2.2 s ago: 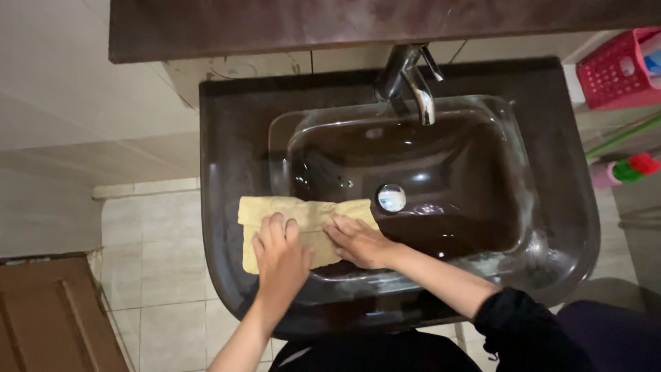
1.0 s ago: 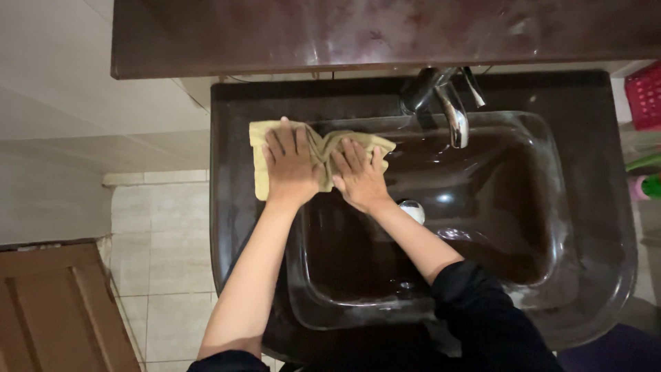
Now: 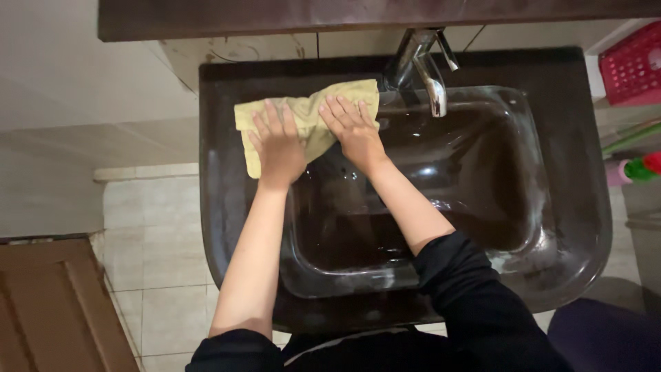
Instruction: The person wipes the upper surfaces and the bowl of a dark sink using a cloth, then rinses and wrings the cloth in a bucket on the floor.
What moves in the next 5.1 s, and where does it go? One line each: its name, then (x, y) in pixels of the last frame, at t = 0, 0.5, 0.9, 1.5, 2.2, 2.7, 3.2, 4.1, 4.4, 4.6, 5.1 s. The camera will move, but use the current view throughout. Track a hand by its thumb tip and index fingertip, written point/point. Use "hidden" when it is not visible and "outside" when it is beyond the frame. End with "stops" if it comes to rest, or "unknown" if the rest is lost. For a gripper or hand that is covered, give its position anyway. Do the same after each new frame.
yellow cloth: (307, 122) (302, 168) (306, 205) (321, 277) (383, 312) (468, 298) (485, 285) (404, 208) (405, 209) (408, 212) (464, 215)
left hand: (305, 142)/(284, 106) (292, 180)/(286, 141) (294, 224)/(295, 182) (316, 295)/(303, 258) (386, 335)/(365, 301) (474, 320)/(452, 286) (437, 296)/(436, 282) (378, 208)/(385, 199) (379, 214)/(380, 210) (370, 200)/(372, 191) (407, 219)/(406, 212)
right hand: (347, 132)/(322, 107) (334, 185)/(321, 163) (340, 228)/(328, 207) (365, 293)/(361, 288) (438, 328)/(408, 313) (526, 319)/(494, 307) (530, 285)/(518, 273) (409, 220)/(396, 207) (419, 220)/(398, 205) (440, 203)/(430, 190) (518, 211)/(512, 204)

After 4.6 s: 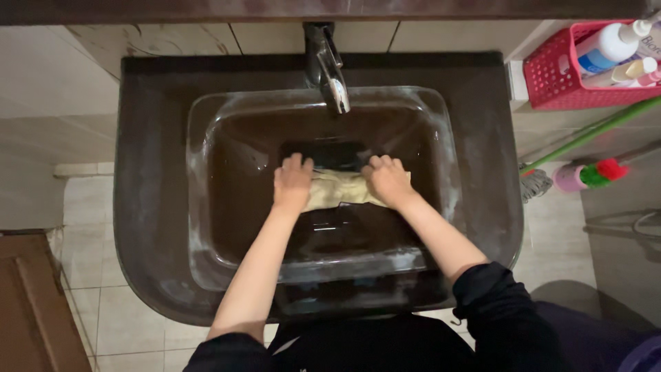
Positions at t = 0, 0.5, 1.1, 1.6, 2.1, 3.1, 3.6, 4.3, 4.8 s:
yellow cloth: (341, 189) (374, 184) (417, 149) (422, 115) (412, 101) (421, 197) (424, 259) (394, 291) (368, 231)
left hand: (305, 179)/(307, 170) (321, 191)/(323, 185) (406, 174)/(395, 141) (417, 159)/(397, 121) (416, 145)/(393, 108) (386, 227)/(401, 219) (376, 274)/(395, 271) (362, 271)/(364, 249) (303, 219)/(303, 214)
right hand: (370, 179)/(360, 166) (419, 177)/(416, 171) (425, 141)/(444, 104) (427, 96)/(437, 60) (424, 74)/(438, 43) (434, 198)/(452, 155) (444, 267)/(459, 230) (445, 280)/(449, 256) (444, 201)/(444, 201)

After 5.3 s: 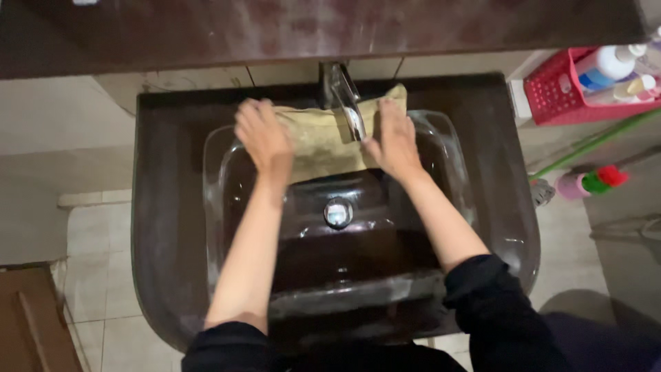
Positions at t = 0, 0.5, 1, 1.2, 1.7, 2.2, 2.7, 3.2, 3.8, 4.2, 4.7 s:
yellow cloth: (326, 139) (329, 132) (324, 141) (306, 148) (254, 174) (224, 221) (221, 287) (278, 329) (362, 296) (358, 197) (365, 214)
left hand: (287, 124)/(274, 107) (320, 150)/(305, 113) (311, 158)/(303, 117) (285, 165)/(277, 125) (225, 170)/(216, 146) (211, 228)/(181, 211) (203, 308)/(173, 305) (277, 341)/(252, 346) (356, 307)/(333, 291) (335, 225)/(313, 199) (330, 229)/(331, 219)
right hand: (369, 134)/(387, 99) (348, 148)/(365, 109) (340, 160)/(359, 131) (317, 166)/(345, 139) (262, 192)/(292, 179) (239, 238)/(252, 219) (233, 300)/(239, 271) (300, 344)/(291, 316) (383, 314)/(383, 296) (376, 218)/(389, 193) (365, 218)/(351, 204)

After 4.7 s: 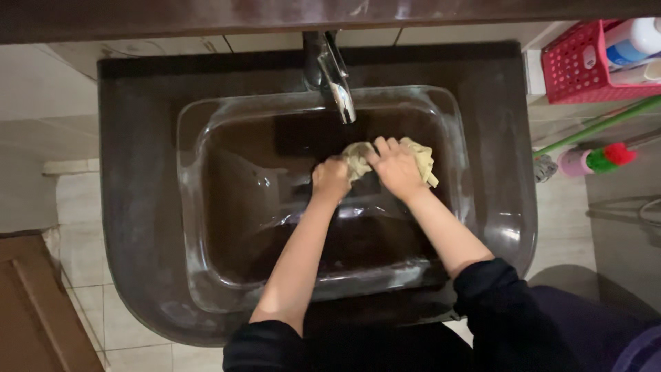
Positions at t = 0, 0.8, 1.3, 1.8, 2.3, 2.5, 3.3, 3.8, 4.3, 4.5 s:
yellow cloth: (378, 161) (398, 209) (382, 217) (353, 221) (333, 176) (333, 177) (329, 181) (328, 180) (320, 190) (320, 184)
left hand: (342, 177)/(342, 167) (365, 211)/(362, 213) (355, 226)/(349, 215) (311, 222)/(294, 228) (313, 181)/(311, 162) (319, 190)/(310, 162) (332, 199)/(325, 160) (330, 204)/(326, 161) (313, 196)/(311, 189) (312, 192)/(307, 180)
right hand: (379, 162)/(366, 148) (388, 218)/(385, 208) (394, 223)/(396, 213) (414, 215)/(417, 214) (339, 194)/(340, 166) (352, 169)/(351, 170) (334, 184)/(332, 165) (341, 193)/(336, 164) (370, 194)/(343, 173) (361, 186)/(341, 175)

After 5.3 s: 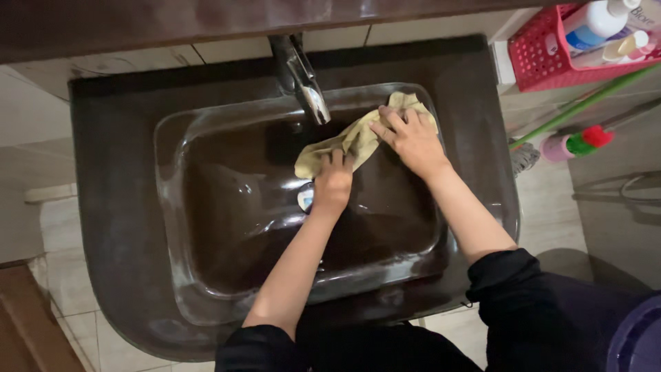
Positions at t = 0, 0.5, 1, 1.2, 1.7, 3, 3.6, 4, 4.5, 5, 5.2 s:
yellow cloth: (364, 136) (378, 191) (379, 237) (398, 266) (426, 227) (403, 123) (399, 206) (393, 241) (312, 275) (222, 282) (215, 280)
left hand: (342, 179)/(349, 157) (352, 216)/(365, 200) (335, 253)/(364, 243) (354, 268)/(381, 261) (418, 249)/(402, 223) (399, 154)/(381, 129) (372, 228)/(365, 230) (360, 264)/(350, 266) (279, 306)/(285, 283) (179, 323)/(179, 296) (198, 318)/(170, 278)
right hand: (394, 137)/(372, 122) (405, 192)/(408, 188) (420, 248)/(405, 241) (447, 263)/(422, 253) (441, 242)/(453, 205) (423, 119)/(423, 77) (418, 220)/(418, 181) (409, 259)/(413, 224) (336, 289)/(334, 248) (252, 307)/(242, 263) (247, 301)/(238, 263)

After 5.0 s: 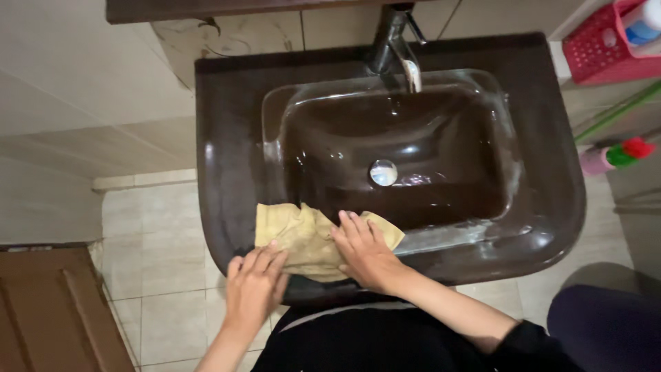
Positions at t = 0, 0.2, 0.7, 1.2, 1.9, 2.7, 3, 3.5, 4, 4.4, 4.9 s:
yellow cloth: (318, 242) (314, 238) (286, 202) (268, 133) (269, 77) (258, 163) (264, 192) (357, 212) (336, 160) (295, 53) (309, 49)
left hand: (282, 274)/(284, 249) (300, 271)/(276, 233) (293, 220)/(263, 180) (278, 139)/(248, 108) (268, 82)/(256, 54) (259, 184)/(234, 146) (266, 216)/(251, 192) (335, 226)/(331, 207) (285, 168)/(297, 156) (270, 33)/(261, 23) (285, 49)/(279, 26)
right hand: (342, 269)/(335, 227) (339, 261)/(334, 225) (298, 223)/(298, 192) (286, 152)/(286, 130) (286, 93)/(288, 80) (286, 193)/(289, 188) (303, 213)/(307, 211) (394, 223)/(381, 208) (369, 158)/(372, 153) (347, 25)/(355, 15) (327, 49)/(352, 30)

